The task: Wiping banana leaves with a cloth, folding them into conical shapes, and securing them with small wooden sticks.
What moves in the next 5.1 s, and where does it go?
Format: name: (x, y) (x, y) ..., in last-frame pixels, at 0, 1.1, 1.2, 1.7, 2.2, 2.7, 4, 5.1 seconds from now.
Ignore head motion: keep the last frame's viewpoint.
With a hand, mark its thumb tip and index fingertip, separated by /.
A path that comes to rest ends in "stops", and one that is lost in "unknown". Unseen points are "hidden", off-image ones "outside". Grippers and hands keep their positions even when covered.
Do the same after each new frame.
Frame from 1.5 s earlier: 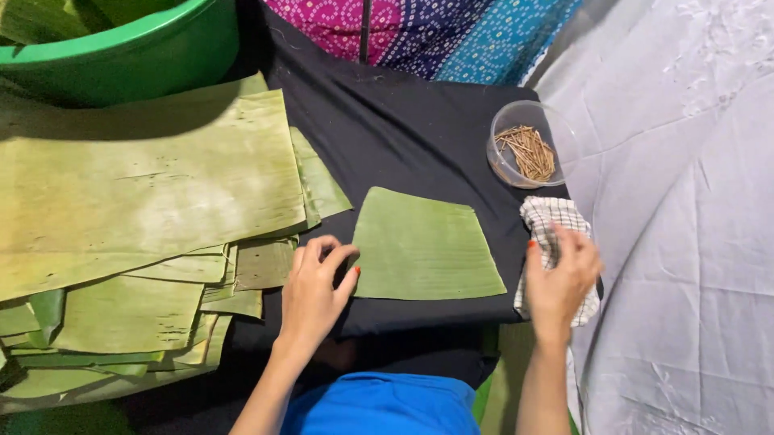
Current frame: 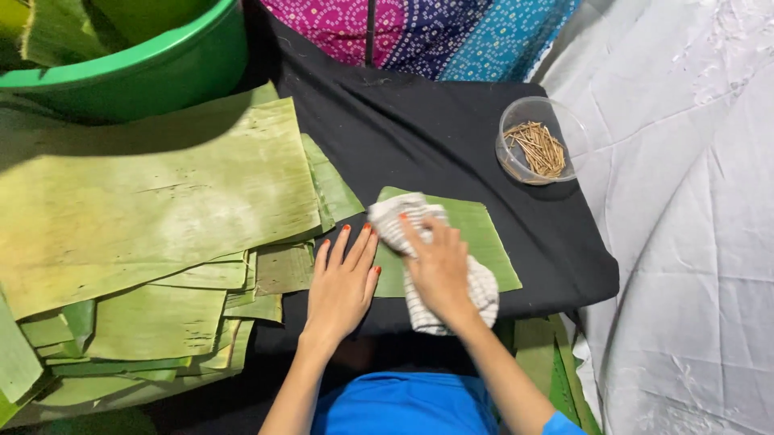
small trapezoid banana leaf piece: (445, 242) (429, 254) (422, 257) (438, 275) (414, 265) stops
white checked cloth: (433, 263) (557, 256) (557, 256) (557, 256) (541, 257) (549, 255) (463, 248) (549, 253)
left hand: (378, 266)/(376, 233) (374, 295)/(381, 287) (374, 288)/(384, 281) (369, 240)/(344, 206) (384, 264)/(366, 231) (381, 266)/(358, 229) (362, 258)/(357, 228) (360, 262)/(356, 230)
right hand: (407, 257)/(401, 224) (495, 267)/(495, 249) (497, 271)/(492, 254) (504, 249)/(508, 240) (522, 245)/(557, 221) (563, 237)/(575, 216) (438, 229)/(453, 199) (529, 238)/(531, 217)

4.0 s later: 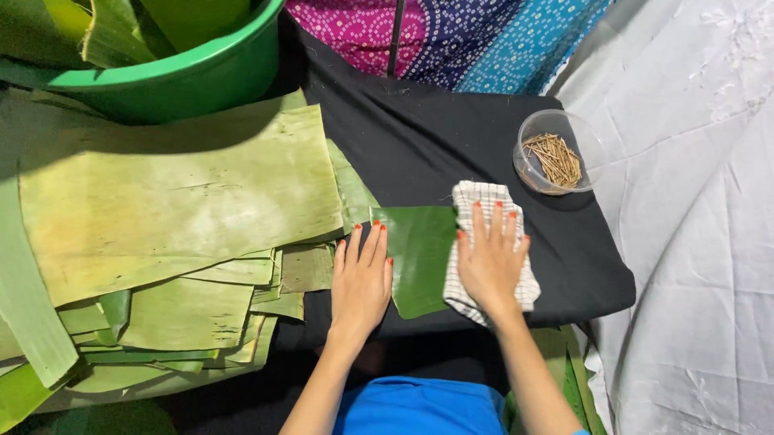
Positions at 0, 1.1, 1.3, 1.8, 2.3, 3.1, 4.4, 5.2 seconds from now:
small trapezoid banana leaf piece: (428, 256) (428, 256) (428, 256) (472, 271) (463, 265) (439, 272) (441, 258) (440, 272)
white checked cloth: (489, 254) (577, 265) (588, 279) stops
left hand: (388, 258)/(385, 229) (385, 262)/(383, 231) (386, 261)/(384, 231) (394, 262)/(368, 217) (380, 283)/(405, 289) (410, 233)/(408, 202) (392, 250)/(395, 252) (403, 260)/(397, 260)
right hand: (462, 234)/(477, 207) (551, 249)/(554, 227) (504, 251)/(518, 241) (513, 239)/(517, 230) (522, 229)/(517, 205) (484, 277)/(475, 265) (464, 262)/(467, 250) (447, 267)/(448, 252)

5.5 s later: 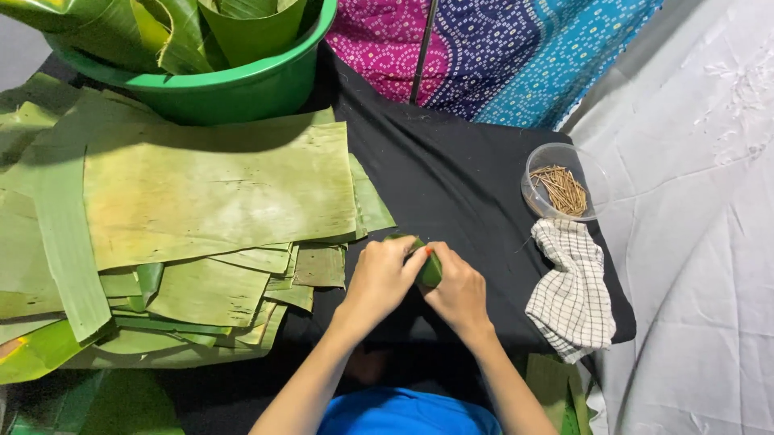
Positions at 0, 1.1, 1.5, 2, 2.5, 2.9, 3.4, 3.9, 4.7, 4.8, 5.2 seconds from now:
small trapezoid banana leaf piece: (428, 265) (438, 248) (430, 240) (426, 240) (419, 252) (412, 253) (414, 264) (412, 255) (417, 255) (410, 254) (407, 256)
left hand: (427, 253)/(419, 263) (428, 264)/(421, 257) (420, 249)/(406, 249) (417, 251)/(409, 259) (433, 269)/(416, 283) (437, 266)/(420, 274) (421, 253)/(394, 262) (435, 261)/(409, 284) (437, 287)/(424, 276) (434, 283)/(418, 279) (425, 276)/(416, 271)
right hand: (427, 279)/(429, 249) (409, 283)/(433, 257) (409, 285)/(426, 244) (423, 292)/(425, 247) (417, 295)/(434, 232) (426, 278)/(443, 226) (437, 321)/(426, 254) (426, 298)/(438, 236) (424, 288)/(442, 246) (422, 293)/(435, 246) (426, 298)/(430, 264)

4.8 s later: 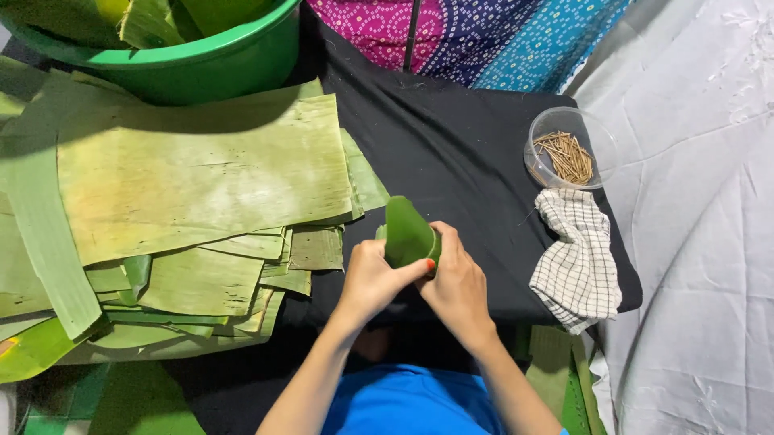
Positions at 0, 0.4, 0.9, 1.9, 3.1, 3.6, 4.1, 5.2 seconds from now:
small trapezoid banana leaf piece: (408, 237) (404, 239) (407, 240) (547, 180) (522, 173) stops
left hand: (433, 267)/(417, 263) (423, 259)/(414, 255) (418, 263)/(412, 254) (544, 200)/(542, 196) (520, 189)/(517, 184) stops
right hand: (421, 276)/(433, 227) (425, 281)/(429, 246) (423, 282)/(428, 238) (566, 224)/(572, 182) (562, 150)/(556, 147) (560, 163)/(551, 156) (569, 154)/(566, 156) (551, 160)/(552, 159)

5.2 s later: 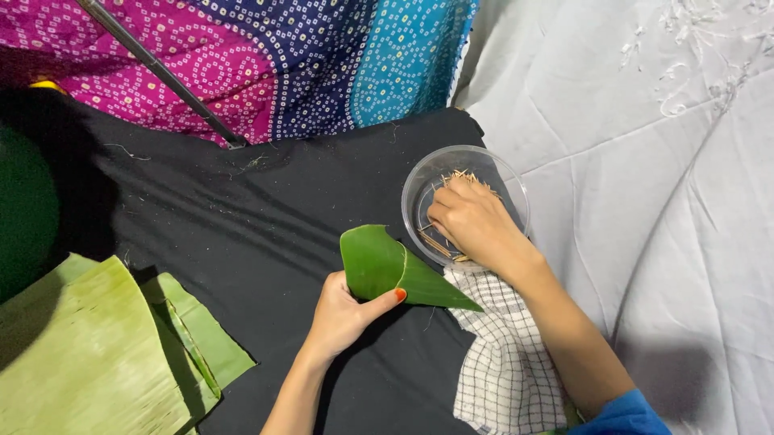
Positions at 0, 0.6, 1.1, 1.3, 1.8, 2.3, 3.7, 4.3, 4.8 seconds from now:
small trapezoid banana leaf piece: (395, 271) (335, 315) outside outside outside outside outside outside (220, 426)
small wooden stick: hidden (387, 323) outside outside outside outside outside outside (234, 426)
left hand: (398, 296)/(393, 294) (351, 346)/(346, 337) outside outside outside outside outside outside outside
right hand: (437, 222)/(438, 220) (395, 328)/(392, 316) outside outside outside outside outside outside (291, 429)/(283, 396)

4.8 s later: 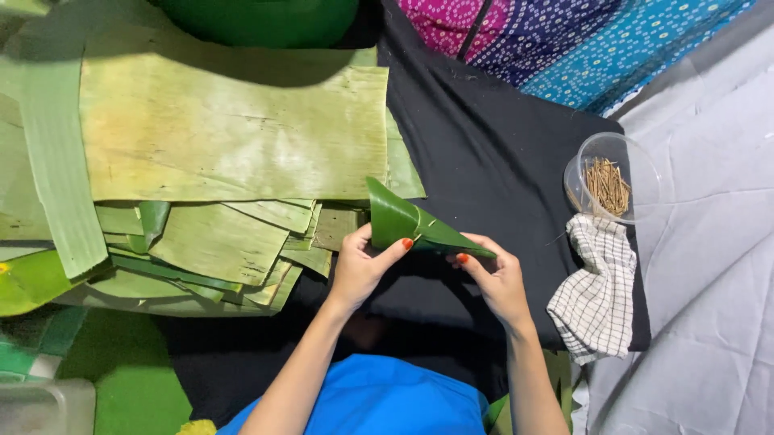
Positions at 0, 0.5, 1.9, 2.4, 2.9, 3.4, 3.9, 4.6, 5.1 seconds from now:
small trapezoid banana leaf piece: (414, 226) (418, 240) (466, 274) (478, 231) (494, 238) (456, 224) (391, 163) outside outside
small wooden stick: (423, 231) (440, 231) hidden hidden (469, 243) hidden hidden hidden hidden
left hand: (412, 245)/(406, 234) (446, 286)/(423, 201) (467, 279)/(459, 215) (450, 268)/(448, 221) (452, 267)/(447, 237) (424, 269)/(416, 242) (358, 221)/(356, 176) outside (291, 3)/outside
right hand: (457, 255)/(453, 236) (471, 265)/(452, 260) (446, 278)/(446, 263) (447, 281)/(443, 261) (449, 276)/(446, 262) (444, 272)/(451, 250) (392, 230)/(397, 195) outside outside

